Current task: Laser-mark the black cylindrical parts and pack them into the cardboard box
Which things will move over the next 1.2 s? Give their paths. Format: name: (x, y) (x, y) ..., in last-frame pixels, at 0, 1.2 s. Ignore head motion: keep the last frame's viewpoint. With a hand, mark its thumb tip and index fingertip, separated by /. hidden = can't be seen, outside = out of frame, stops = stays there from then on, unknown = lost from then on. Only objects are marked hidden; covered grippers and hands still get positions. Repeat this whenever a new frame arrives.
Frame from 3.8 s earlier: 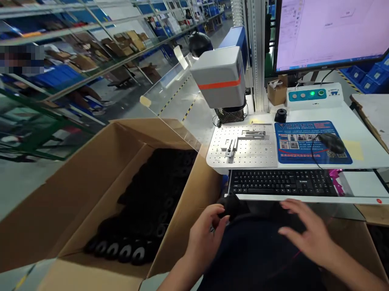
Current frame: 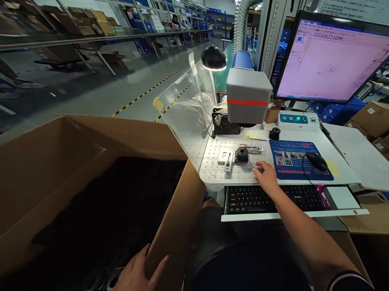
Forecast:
left hand: (165, 255)/(149, 246) (129, 287)/(128, 277)

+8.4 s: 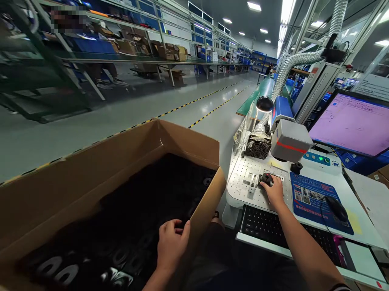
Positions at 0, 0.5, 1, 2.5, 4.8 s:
black cylindrical part: (266, 179) (266, 179) (267, 180) (267, 179) outside
right hand: (262, 182)/(267, 176) (264, 185)/(272, 179) (265, 185)/(274, 178) (266, 185)/(272, 178) outside

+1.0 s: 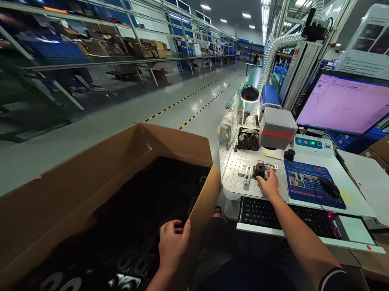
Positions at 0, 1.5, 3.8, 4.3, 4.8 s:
black cylindrical part: (260, 171) (259, 170) outside outside hidden
black cylindrical part: (178, 227) (178, 227) hidden hidden (264, 261)
right hand: (259, 176)/(268, 168) (260, 175)/(266, 168) outside (355, 260)/(358, 254) (254, 274)/(255, 250)

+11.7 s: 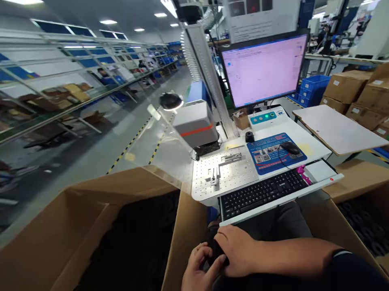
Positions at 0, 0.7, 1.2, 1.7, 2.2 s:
black cylindrical part: (215, 239) (221, 222) (224, 169) stops
black cylindrical part: (210, 254) (177, 264) (140, 289) (152, 279) (152, 278)
left hand: (219, 257)/(209, 264) (172, 268)/(170, 270) (144, 280)/(149, 276) (152, 273)/(158, 267) (153, 273)/(158, 267)
right hand: (217, 274)/(212, 247) (220, 231)/(217, 214) (223, 174)/(224, 163) (221, 173)/(224, 159) (224, 172)/(230, 160)

